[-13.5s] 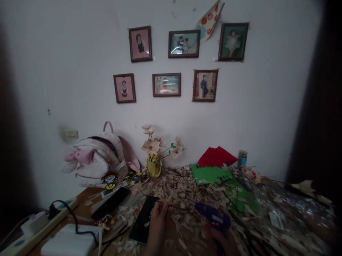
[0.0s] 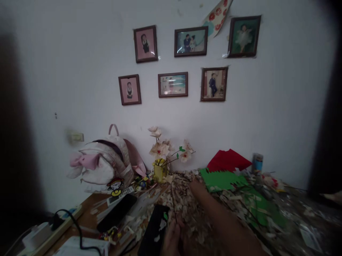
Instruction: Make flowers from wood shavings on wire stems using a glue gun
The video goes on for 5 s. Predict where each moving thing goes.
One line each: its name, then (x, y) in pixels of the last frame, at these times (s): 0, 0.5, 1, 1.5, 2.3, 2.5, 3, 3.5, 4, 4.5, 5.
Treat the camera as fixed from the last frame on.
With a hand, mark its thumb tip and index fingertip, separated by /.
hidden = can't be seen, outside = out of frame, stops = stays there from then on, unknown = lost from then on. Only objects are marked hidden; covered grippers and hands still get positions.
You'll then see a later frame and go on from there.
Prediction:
thin brown wire stem: (174, 208) (181, 211) (188, 214) (196, 218) (194, 218) (194, 218) (197, 223) (199, 226) (197, 219) (192, 215) (193, 219)

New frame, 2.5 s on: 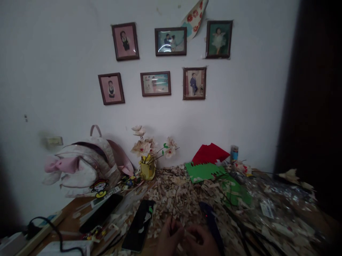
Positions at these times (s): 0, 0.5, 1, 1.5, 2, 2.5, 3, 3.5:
thin brown wire stem: (174, 207) (176, 211) (178, 214) (176, 208) (173, 205) (174, 209) (171, 208) (173, 206)
left hand: (185, 227)/(177, 230) (184, 238)/(178, 231) (184, 237)/(182, 232) (182, 230)/(180, 229) (180, 227)/(177, 224) (183, 233)/(181, 227) (184, 227)/(173, 228) (184, 229)/(174, 229)
right hand: (185, 233)/(184, 236) (186, 231)/(187, 240) (187, 233)/(185, 239) (187, 230)/(183, 234) (187, 229)/(185, 235) (187, 229)/(185, 225) (185, 231)/(184, 236) (185, 237)/(184, 242)

